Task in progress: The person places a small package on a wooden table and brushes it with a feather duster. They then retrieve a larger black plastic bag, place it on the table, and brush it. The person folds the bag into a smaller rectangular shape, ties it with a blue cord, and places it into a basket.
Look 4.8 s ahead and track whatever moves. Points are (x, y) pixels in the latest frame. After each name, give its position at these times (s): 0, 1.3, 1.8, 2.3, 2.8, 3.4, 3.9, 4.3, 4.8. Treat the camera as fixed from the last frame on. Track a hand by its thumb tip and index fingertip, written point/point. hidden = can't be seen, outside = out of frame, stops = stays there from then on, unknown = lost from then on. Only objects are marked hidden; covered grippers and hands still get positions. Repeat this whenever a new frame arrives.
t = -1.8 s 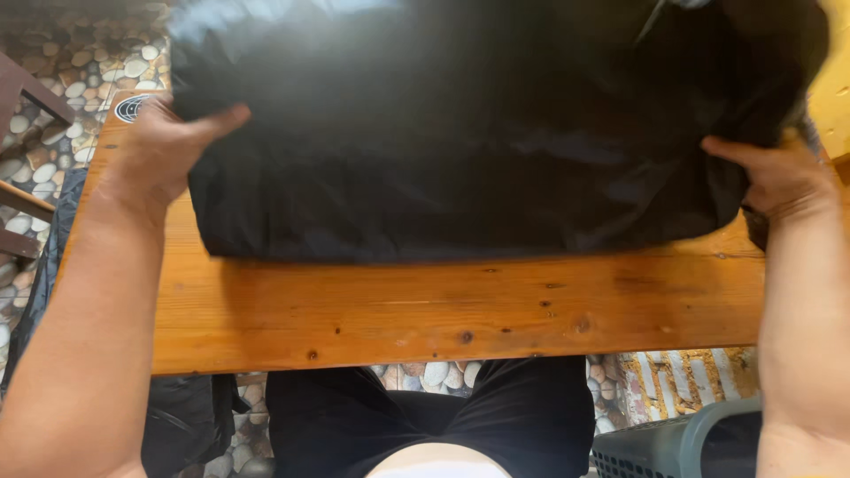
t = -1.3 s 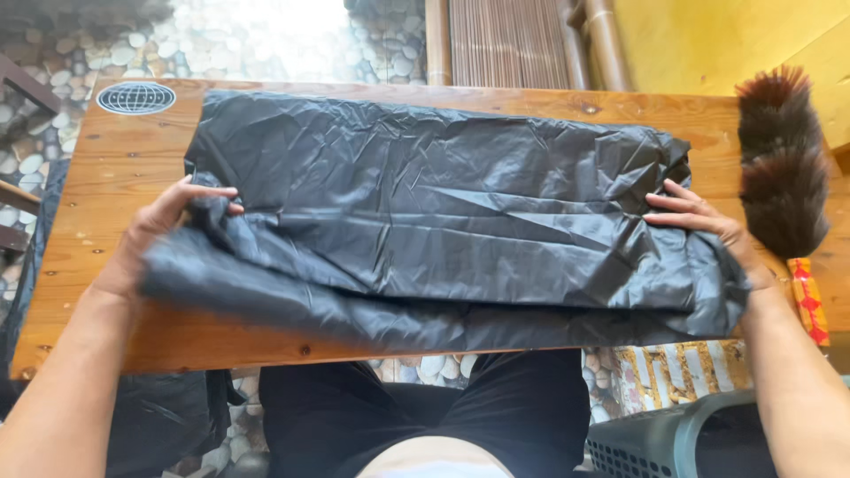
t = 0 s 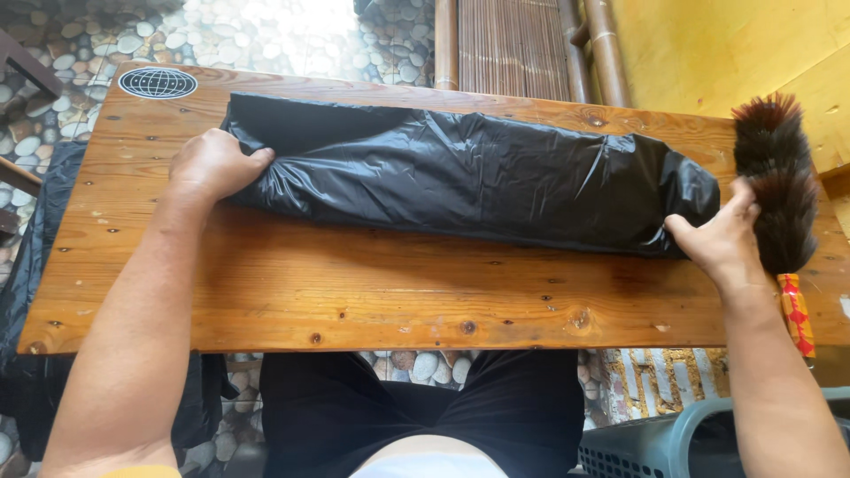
left hand: (272, 153)/(235, 166) (376, 145)/(358, 98) (386, 163)/(367, 124) (486, 179)/(469, 134) (487, 176)/(469, 131) (488, 177)/(469, 134) (486, 177)/(466, 133) (487, 176)/(469, 130) (372, 151)/(348, 108)
right hand: (669, 219)/(728, 190) (503, 187)/(508, 153) (502, 184)/(509, 153) (507, 182)/(513, 153) (591, 179)/(607, 149) (604, 174)/(603, 155) (609, 177)/(610, 150) (538, 171)/(546, 132) (494, 192)/(499, 155)

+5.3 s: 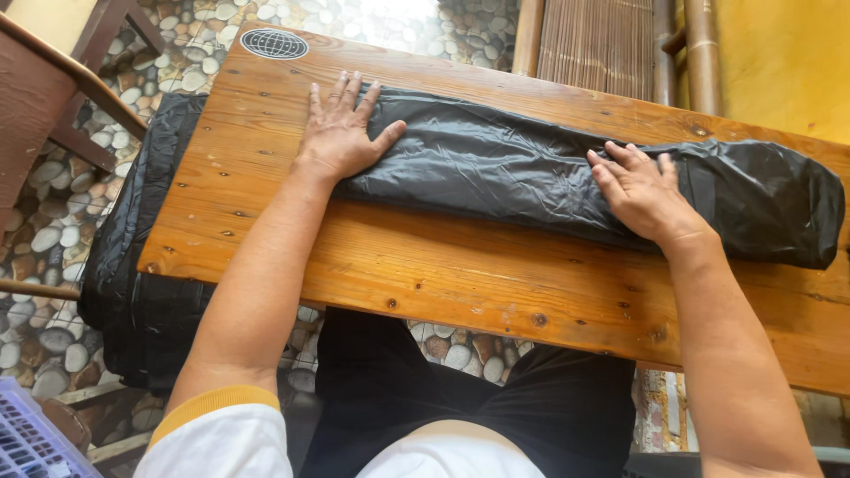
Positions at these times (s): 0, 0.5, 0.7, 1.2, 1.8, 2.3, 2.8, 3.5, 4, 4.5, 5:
large black plastic bag: (558, 179) (566, 182) (566, 182) (563, 183) (578, 181) (608, 190) (616, 190) (618, 190) (621, 192) (645, 195) (654, 189)
left hand: (405, 125)/(379, 83) (394, 122)/(376, 85) (381, 113)/(375, 83) (334, 142)/(294, 151) (399, 153)/(369, 131) (409, 179)/(416, 131) (420, 183)/(438, 158) (417, 202)/(424, 154) (439, 176)/(398, 157) (476, 194)/(435, 134) (491, 216)/(480, 141)
right hand: (591, 176)/(589, 155) (394, 146)/(402, 110) (394, 151)/(400, 116) (393, 152)/(401, 120) (394, 151)/(403, 119) (459, 106)/(441, 104) (440, 105)/(461, 91) (425, 129)/(430, 107) (429, 127)/(433, 101) (472, 116)/(465, 88) (528, 91)/(509, 84)

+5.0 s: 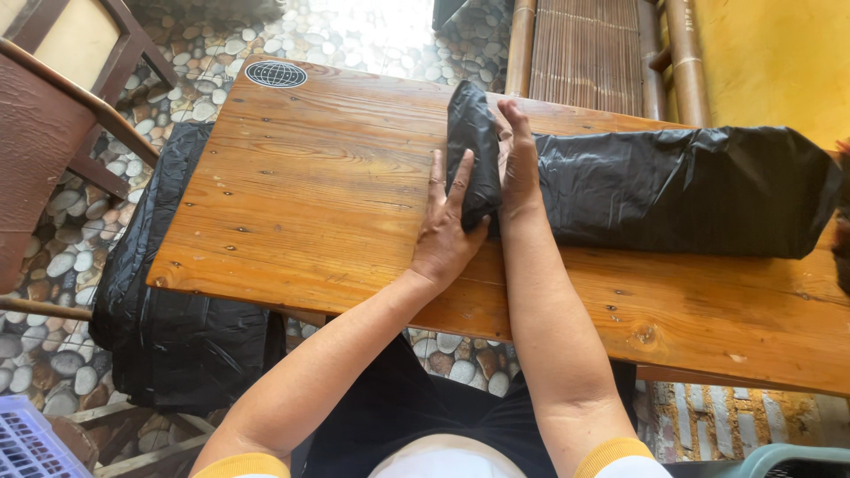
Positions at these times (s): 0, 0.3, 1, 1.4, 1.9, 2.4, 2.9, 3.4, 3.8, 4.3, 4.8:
large black plastic bag: (637, 190) (634, 189) (633, 201) (642, 207) (645, 206) (638, 202) (638, 204) (618, 203) (604, 205) stops
left hand: (484, 222)/(470, 151) (463, 210)/(438, 142) (446, 210)/(463, 159) (448, 223)/(462, 171) (464, 221)/(475, 182) (473, 222)/(472, 176) (501, 199)/(494, 168) (522, 185)/(510, 168) (516, 190)/(538, 148) (517, 193)/(566, 183) (515, 195)/(562, 189)
right hand: (514, 104)/(497, 99) (486, 123)/(483, 102) (477, 123)/(482, 127) (500, 139)/(504, 132) (492, 130)/(508, 108) (485, 157)/(502, 136) (535, 147)/(533, 124) (671, 180)/(683, 160) (655, 189)/(666, 171) (657, 188)/(666, 172) (649, 189)/(664, 172)

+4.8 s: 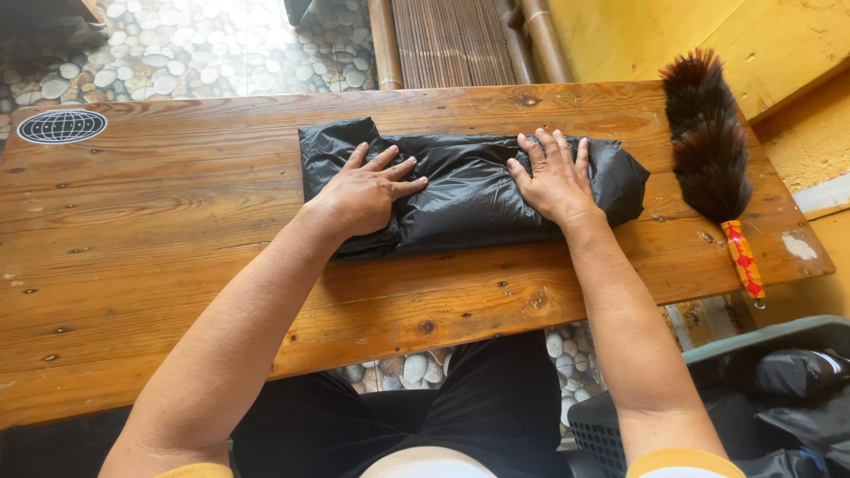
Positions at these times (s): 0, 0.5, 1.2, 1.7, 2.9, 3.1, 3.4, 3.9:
large black plastic bag: (469, 190) (473, 188) (467, 191) (467, 189) (458, 186) (446, 190) (439, 191) (431, 192)
right hand: (508, 159)/(519, 138) (546, 138)/(558, 113) (554, 158)/(567, 142) (623, 206)/(630, 225) (559, 194)/(580, 179) (554, 202)/(559, 171) (529, 209)/(547, 164) (489, 207)/(503, 176)

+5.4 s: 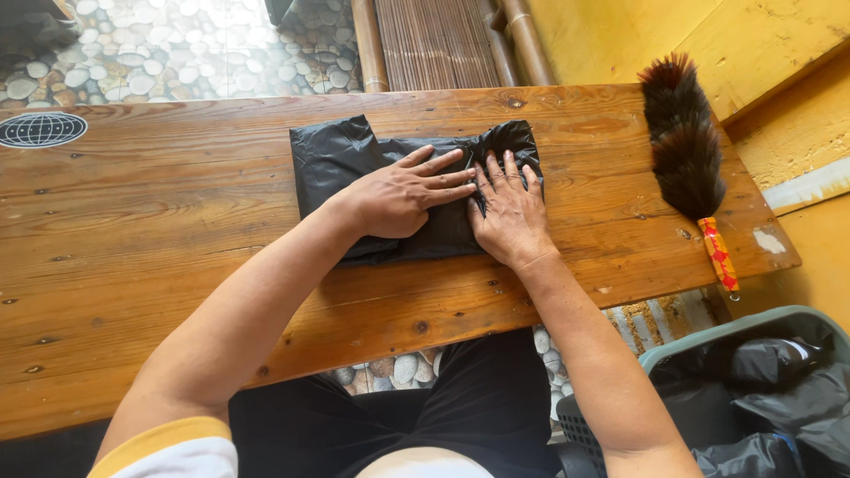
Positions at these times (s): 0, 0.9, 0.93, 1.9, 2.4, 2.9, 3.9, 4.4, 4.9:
large black plastic bag: (418, 199) (418, 198) (418, 198) (420, 186) (401, 180) (389, 184) (392, 192) (382, 194) (412, 191)
left hand: (418, 210)/(473, 189) (418, 210)/(463, 195) (418, 210)/(463, 195) (420, 210)/(453, 199) (426, 215)/(453, 197) (426, 195)/(394, 155) (381, 221)/(400, 189) (373, 221)/(402, 151) (383, 222)/(407, 195)
right hand: (469, 203)/(476, 166) (473, 200)/(471, 169) (473, 201)/(470, 171) (483, 202)/(539, 185) (451, 212)/(496, 176) (450, 224)/(468, 175) (458, 219)/(470, 172) (456, 240)/(430, 182) (470, 206)/(546, 151)

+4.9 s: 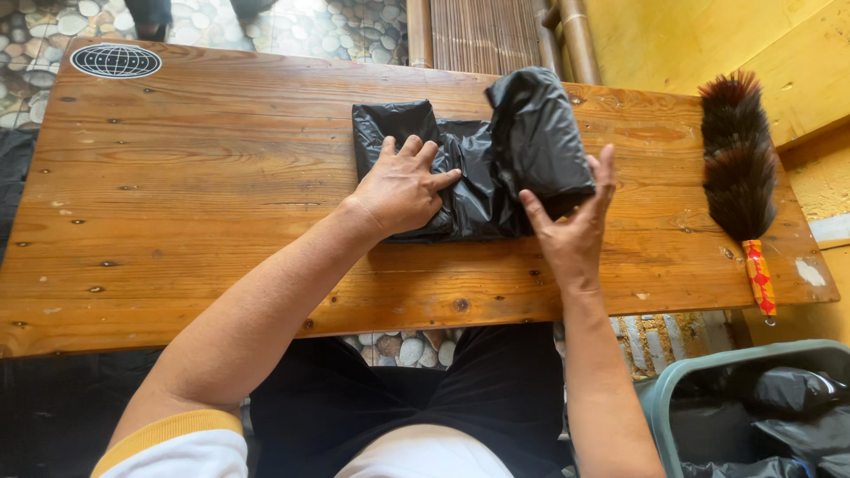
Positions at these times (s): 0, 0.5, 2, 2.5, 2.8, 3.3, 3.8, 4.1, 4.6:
large black plastic bag: (469, 170) (513, 174) (527, 173) (526, 172) (536, 171) (527, 171) (529, 170) (521, 171) (521, 169)
left hand: (434, 197)/(459, 175) (429, 195)/(453, 155) (399, 165)/(363, 158) (395, 168)/(353, 143) (411, 161)/(372, 138) (394, 184)/(351, 129) (400, 198)/(407, 160) (400, 201)/(440, 156) (398, 203)/(445, 166)
right hand: (525, 192)/(616, 146) (596, 182)/(628, 187) (415, 244)/(433, 197) (417, 246)/(436, 187) (394, 253)/(431, 195) (409, 246)/(426, 191) (436, 225)/(454, 176) (528, 202)/(537, 178) (609, 183)/(627, 199)

